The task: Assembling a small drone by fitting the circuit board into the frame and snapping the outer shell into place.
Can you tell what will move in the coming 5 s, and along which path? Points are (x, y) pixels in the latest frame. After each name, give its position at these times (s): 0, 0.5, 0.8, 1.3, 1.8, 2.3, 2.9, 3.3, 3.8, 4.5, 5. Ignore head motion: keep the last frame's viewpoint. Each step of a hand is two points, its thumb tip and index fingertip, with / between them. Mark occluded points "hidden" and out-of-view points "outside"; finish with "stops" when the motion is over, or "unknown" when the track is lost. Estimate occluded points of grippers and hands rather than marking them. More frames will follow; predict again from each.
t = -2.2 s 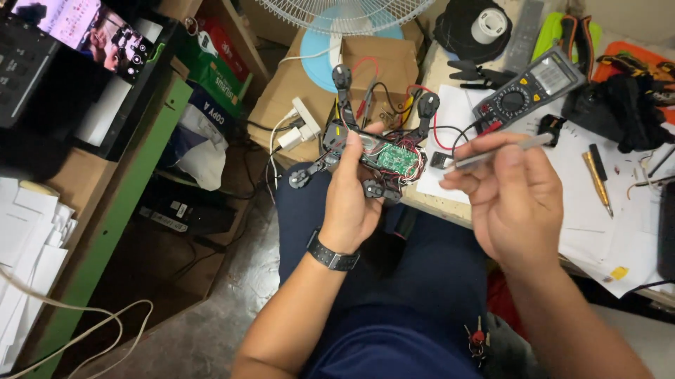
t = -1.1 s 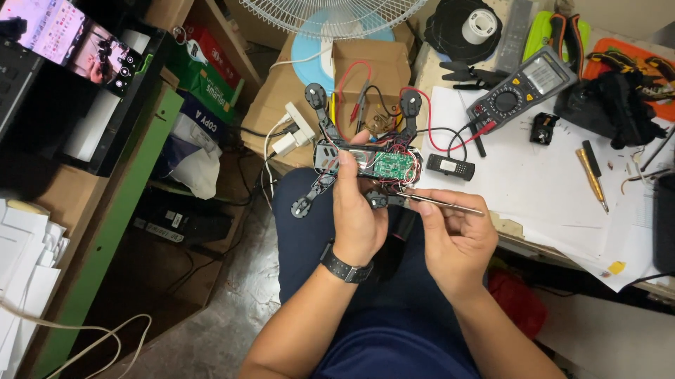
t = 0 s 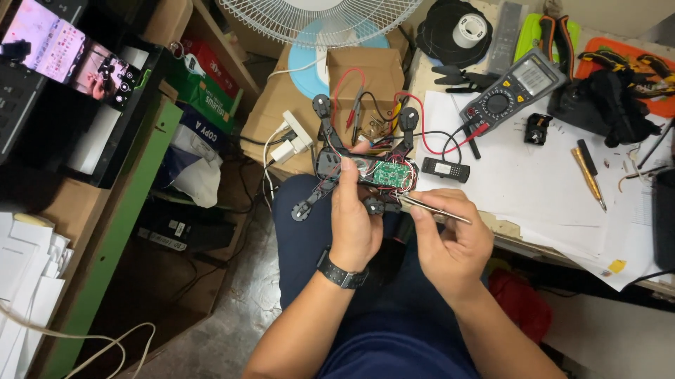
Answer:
small drone frame with circuit board: (370, 171) (375, 172) (376, 179) (415, 196) (427, 200) (451, 201) (469, 199) (461, 197) (464, 190) (426, 176) (401, 202)
metal tweezers: (435, 210) (438, 203) (522, 172) (514, 172) (518, 181) stops
dark gray drone top shell: (617, 106) (617, 106) (617, 106) (617, 106) (617, 106) (617, 106) (602, 96) (610, 93) (631, 90) (506, 129) (450, 182)
left hand: (344, 159)/(367, 142) (352, 163)/(374, 146) (355, 166)/(381, 153) (407, 190)/(428, 174) (417, 194)/(442, 182) (440, 188)/(468, 184) (461, 187)/(487, 184) (450, 185)/(476, 182) (452, 176)/(481, 173) (411, 164)/(444, 159) (390, 194)/(423, 185)
right hand: (414, 203)/(423, 196) (420, 196)/(428, 191) (525, 180)/(511, 174) (522, 188)/(520, 180) (540, 178)/(538, 171) (629, 117)/(639, 104) (593, 120)/(608, 103) (605, 120)/(609, 109) (622, 118)/(635, 103) (513, 156)/(523, 125) (473, 184)/(436, 160)

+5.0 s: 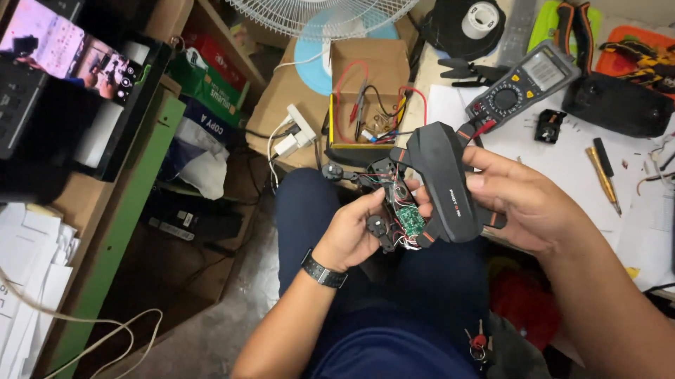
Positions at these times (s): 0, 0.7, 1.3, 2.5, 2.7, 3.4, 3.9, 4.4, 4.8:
small drone frame with circuit board: (397, 200) (398, 203) (388, 203) (384, 193) (386, 191) (398, 199) (395, 172) (389, 170) (388, 167)
dark gray drone top shell: (445, 181) (467, 161) (468, 201) (415, 220) (409, 213) (433, 196) (419, 247) (414, 245) (414, 242)
left hand: (385, 191)/(420, 182) (381, 203)/(412, 183) (369, 192)/(403, 180) (382, 199)/(397, 200) (381, 204)/(370, 211) (386, 205)/(407, 191) (391, 186)/(400, 153) (389, 186)/(392, 151) (391, 171)/(400, 153)
right hand: (468, 184)/(432, 157) (493, 184)/(493, 114) (491, 169)/(482, 134) (433, 186)/(420, 161) (429, 180)/(419, 161) (454, 162)/(444, 142) (406, 209)/(381, 200) (416, 208)/(394, 192) (412, 203)/(392, 205)

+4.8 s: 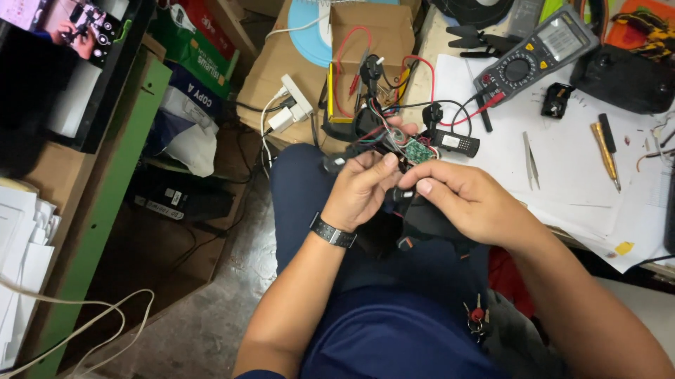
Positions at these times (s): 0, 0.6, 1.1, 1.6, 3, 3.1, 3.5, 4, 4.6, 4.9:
small drone frame with circuit board: (399, 141) (394, 138) (383, 143) (382, 152) (386, 155) (387, 155) (385, 149) (383, 146) (387, 153) (399, 145)
dark gray drone top shell: (430, 219) (433, 232) (512, 126) (453, 118) (425, 135) (426, 136) (454, 106) (423, 120) (421, 133) (440, 134)
left hand: (403, 146)/(411, 127) (387, 147)/(394, 114) (375, 156)/(391, 119) (380, 163)/(393, 150) (407, 161)/(394, 167) (409, 160)/(394, 170) (408, 181)/(398, 173) (391, 186)/(380, 175) (420, 150)/(406, 159) (421, 159)/(428, 140)
right hand: (423, 179)/(401, 182) (424, 197)/(404, 205) (555, 124)/(569, 56) (475, 144)/(506, 88) (445, 161)/(450, 106) (445, 158)/(450, 107) (455, 152)/(473, 100) (432, 170)/(444, 121) (428, 171)/(443, 125) (447, 175)/(465, 128)

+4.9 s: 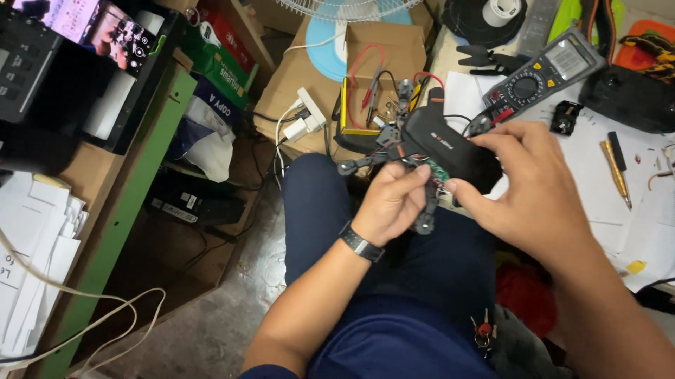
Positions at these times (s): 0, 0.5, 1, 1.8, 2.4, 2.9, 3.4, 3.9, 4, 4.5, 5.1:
small drone frame with circuit board: (409, 156) (432, 170) (442, 181) (436, 185) (440, 183) (440, 182) (432, 178) (421, 184) stops
dark gray drone top shell: (449, 146) (467, 161) (461, 170) (451, 177) (453, 175) (453, 174) (442, 171) (424, 181) stops
left hand: (430, 169)/(438, 152) (426, 205)/(403, 200) (448, 230)/(423, 216) (451, 227)/(466, 192) (445, 202)/(468, 171) (445, 200)/(467, 171) (444, 181)/(455, 154) (425, 172)/(429, 159) (430, 172)/(438, 155) (433, 176)/(439, 157) (433, 170)/(445, 155)
right hand: (455, 186)/(474, 141) (478, 197)/(489, 149) (475, 201)/(480, 155) (470, 209)/(470, 164) (467, 204)/(467, 165) (468, 203)/(466, 161) (454, 201)/(460, 159) (501, 175)/(492, 162) (486, 178)/(476, 170) (481, 173)/(469, 185) (472, 166)/(456, 168)

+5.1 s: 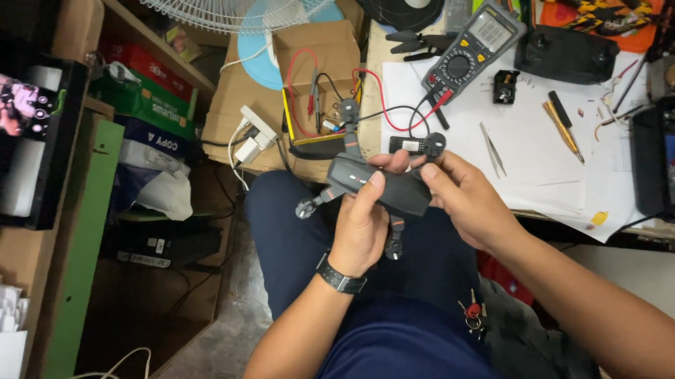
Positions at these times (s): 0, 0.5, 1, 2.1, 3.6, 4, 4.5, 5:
small drone frame with circuit board: (378, 191) (411, 194) (405, 193) (407, 182) (395, 173) (381, 182) stops
dark gray drone top shell: (379, 186) (412, 189) (406, 205) (408, 178) (398, 179) (385, 190) (381, 193) (380, 193)
left hand: (380, 174)/(390, 156) (360, 225)/(377, 184) (363, 184)/(368, 167) (355, 177)/(376, 171) (376, 211)/(372, 214) (349, 187)/(345, 174) (335, 181)/(337, 172) (332, 181)/(328, 181)
right hand: (417, 163)/(405, 165) (443, 172)/(436, 165) (437, 192)/(439, 182) (422, 147)/(428, 160) (421, 152)/(410, 140) (401, 152)/(389, 145) (393, 151)/(389, 154) (392, 149)/(390, 156)

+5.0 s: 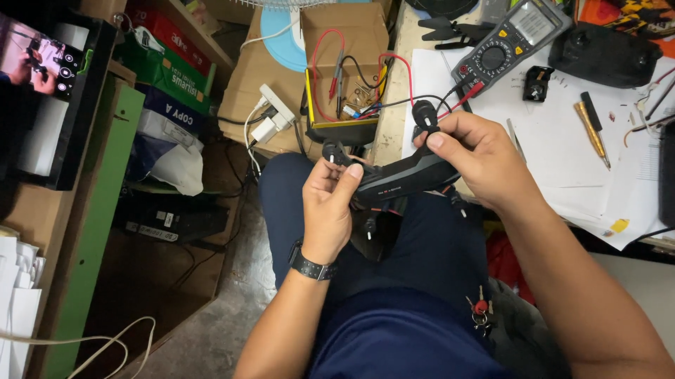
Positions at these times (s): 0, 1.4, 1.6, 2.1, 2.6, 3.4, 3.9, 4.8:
small drone frame with circuit board: (405, 172) (397, 154) (398, 155) (388, 166) (405, 178) (416, 161) (414, 163) (451, 203)
dark gray drone top shell: (406, 180) (399, 160) (400, 161) (392, 175) (399, 168) (420, 168) (401, 159) hidden
left hand: (356, 165)/(353, 164) (367, 179)/(366, 166) (373, 180)/(368, 162) (377, 194)/(364, 177) (360, 193)/(379, 195) (391, 188)/(384, 166) (418, 179)/(394, 120) (442, 200)/(464, 184)
right hand: (425, 135)/(421, 143) (436, 163)/(424, 118) (433, 155)/(421, 117) (423, 167)/(417, 120) (446, 196)/(435, 146) (459, 173)/(458, 157) (435, 136)/(426, 139) (532, 111)/(534, 82)

